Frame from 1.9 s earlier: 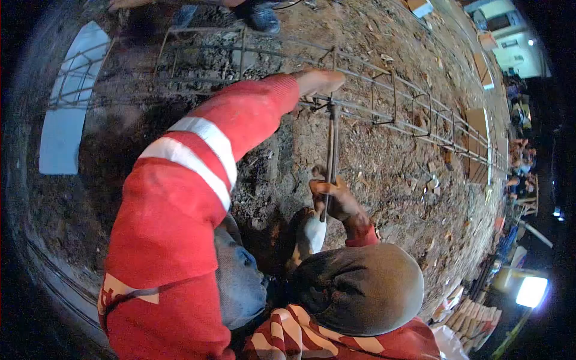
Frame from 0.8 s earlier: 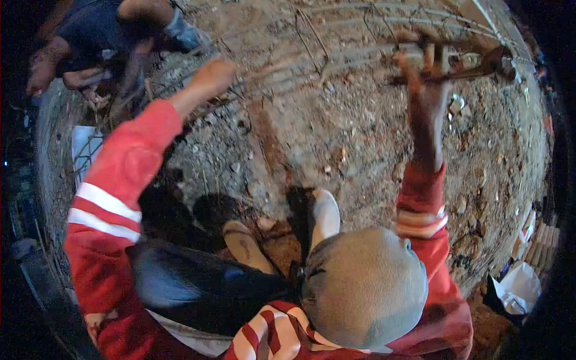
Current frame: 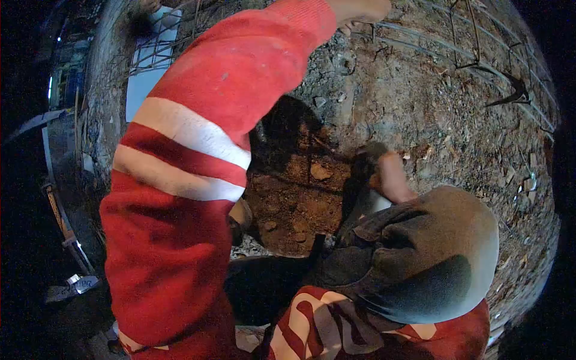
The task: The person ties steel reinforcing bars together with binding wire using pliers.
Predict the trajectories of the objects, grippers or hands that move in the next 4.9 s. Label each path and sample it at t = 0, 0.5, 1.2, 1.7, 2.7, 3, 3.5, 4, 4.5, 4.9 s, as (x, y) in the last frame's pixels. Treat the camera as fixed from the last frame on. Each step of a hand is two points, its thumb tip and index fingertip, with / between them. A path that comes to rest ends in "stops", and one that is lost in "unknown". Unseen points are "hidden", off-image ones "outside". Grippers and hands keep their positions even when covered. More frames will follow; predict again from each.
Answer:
thin binding wire piece: hidden hidden hidden (281, 76) (385, 59) (386, 102) (334, 58) (224, 4) (354, 31) (263, 44)
left hand: (370, 15)/(364, 13) outside (363, 18)/(348, 2) (240, 68)/(234, 49) (302, 65)/(306, 58) (294, 100)/(300, 97) (279, 162)/(289, 146) outside outside (233, 8)/(264, 9)
right hand: (372, 163)/(375, 150) (433, 153)/(446, 146) (490, 192)/(493, 186) (305, 81)/(301, 77) (535, 181)/(541, 182) unknown

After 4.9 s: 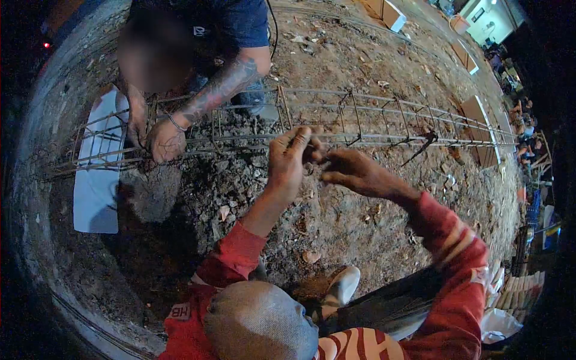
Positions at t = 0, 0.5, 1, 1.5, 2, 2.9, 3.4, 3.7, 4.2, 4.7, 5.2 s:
thin binding wire piece: (320, 158) (291, 159) (288, 147) (287, 141) (295, 147) (309, 137) (308, 139) (307, 143) (303, 181) (301, 184) (297, 184)
left hand: (305, 127)/(318, 132) (291, 129)/(277, 125) (291, 129)/(279, 125) (287, 128)/(282, 126) (295, 135)/(288, 132) (299, 137)/(290, 127) (294, 138)/(286, 132) (294, 140)/(286, 134) (295, 140)/(292, 137) (299, 138)/(294, 131) (294, 136)/(289, 134)
right hand: (328, 183)/(324, 165) (297, 186)/(293, 184) (292, 160)/(290, 155) (292, 148)/(288, 152) (302, 156)/(303, 157) (313, 136)/(315, 135) (301, 157)/(305, 138) (292, 169)/(298, 152) (306, 228)/(314, 229) (312, 253)/(309, 241) (309, 250)/(306, 236)

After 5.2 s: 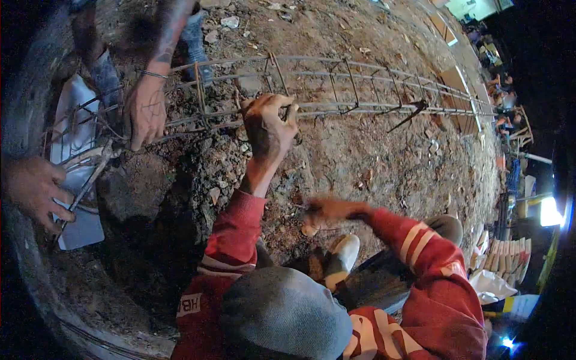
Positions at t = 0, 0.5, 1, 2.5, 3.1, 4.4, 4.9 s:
steel pincer pliers: (409, 112) (409, 112) (409, 112) (440, 113) (279, 153) (321, 120) (297, 141)
thin binding wire piece: (296, 157) (298, 111) (289, 141) (287, 111) (281, 115) (287, 116) (287, 116)
left hand: (294, 105)/(288, 104) (293, 115)/(294, 110) (285, 110)/(283, 108) (285, 87)/(261, 96) (276, 86)/(270, 93) (293, 85)/(282, 91) (286, 88)/(279, 93)
right hand: (314, 225)/(307, 210) (306, 126)/(313, 126) (288, 155)/(282, 164) (472, 123)/(467, 115) (283, 145)/(285, 137) (331, 134)/(320, 124) (286, 145)/(297, 132)

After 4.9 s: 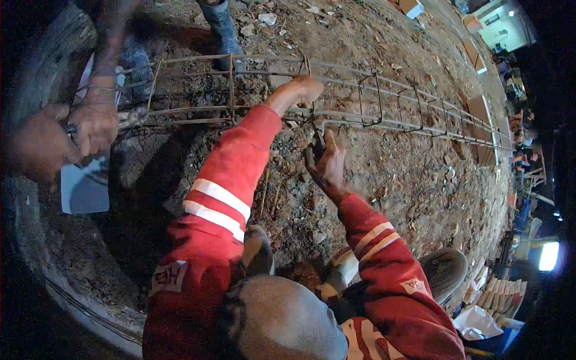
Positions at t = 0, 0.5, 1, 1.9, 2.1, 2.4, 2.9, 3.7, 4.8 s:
steel pincer pliers: (320, 146) (332, 146) (332, 152) (329, 151) (329, 150) (328, 169) (329, 159) (347, 161) (337, 159)
left hand: (317, 91)/(309, 95) (316, 88)/(308, 92) (320, 83)/(313, 89) (319, 85)/(313, 92) (318, 83)/(311, 95) (325, 91)/(319, 96) (322, 89)/(313, 92) (344, 126)/(358, 119) (332, 120)/(341, 133)
right hand: (309, 148)/(322, 137) (333, 165)/(339, 158) (331, 181)/(337, 163) (335, 178)/(337, 166) (334, 178)/(334, 167) (328, 180)/(327, 176) (329, 171)/(325, 174) (351, 194)/(363, 171) (324, 191)/(338, 194)

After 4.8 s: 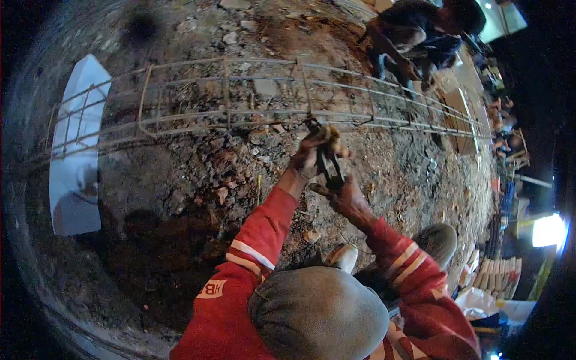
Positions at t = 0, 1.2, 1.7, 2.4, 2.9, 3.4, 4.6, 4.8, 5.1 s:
steel pincer pliers: (328, 160) (335, 167) (427, 112) (343, 123) stops
thin binding wire piece: hidden hidden hidden (368, 38) (392, 8) (300, 57) (303, 63) (307, 71) (304, 73)
left hand: (325, 123)/(334, 136) (309, 145)/(304, 158) (189, 96)/(202, 102) (383, 9)/(364, 30) outside (279, 53)/(255, 53) (301, 60)/(287, 56) (297, 61)/(286, 56) (297, 63)/(287, 61)
right hand: (319, 191)/(331, 193) (344, 200)/(325, 186) (430, 169)/(414, 115) (387, 116)/(393, 97) (456, 76)/(444, 71) (320, 68)/(321, 69) (308, 66)/(306, 64) (318, 79)/(324, 74) (312, 92)/(312, 84)

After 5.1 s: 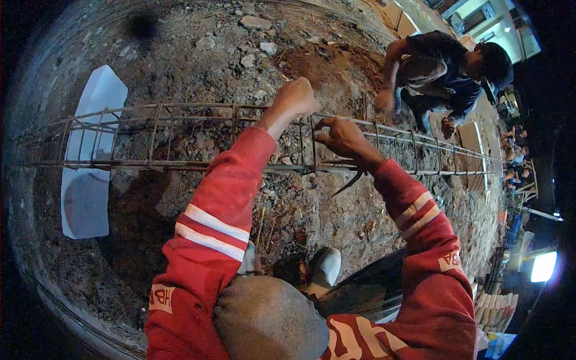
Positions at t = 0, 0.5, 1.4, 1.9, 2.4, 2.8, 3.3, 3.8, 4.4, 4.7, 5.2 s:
steel pincer pliers: (347, 173) (347, 173) (347, 173) (347, 173) (353, 170) (413, 130) (365, 107) (348, 83) (343, 88) (332, 92) (346, 95)
thin binding wire piece: (315, 118) (333, 101) (329, 83) (312, 101) (322, 75) (309, 107) (309, 107) (304, 112) (299, 114) (296, 115) (301, 115)
left hand: (308, 107)/(300, 102) (314, 109)/(308, 101) (319, 98)/(310, 99) (329, 96)/(314, 98) (322, 94)/(309, 87) (316, 135)/(293, 122) (315, 142)/(307, 133) (314, 145)/(298, 125) (313, 143)/(298, 126) (313, 143)/(296, 122) (314, 140)/(294, 120)
right hand: (320, 139)/(322, 129) (355, 100)/(358, 99) (360, 42)/(363, 31) (376, 179)/(374, 148) (366, 179)/(362, 163) (455, 89)/(432, 84) (360, 116)/(342, 102) (338, 100)/(314, 90) (343, 96)/(342, 91) (340, 88)/(321, 75) (356, 100)/(342, 84)

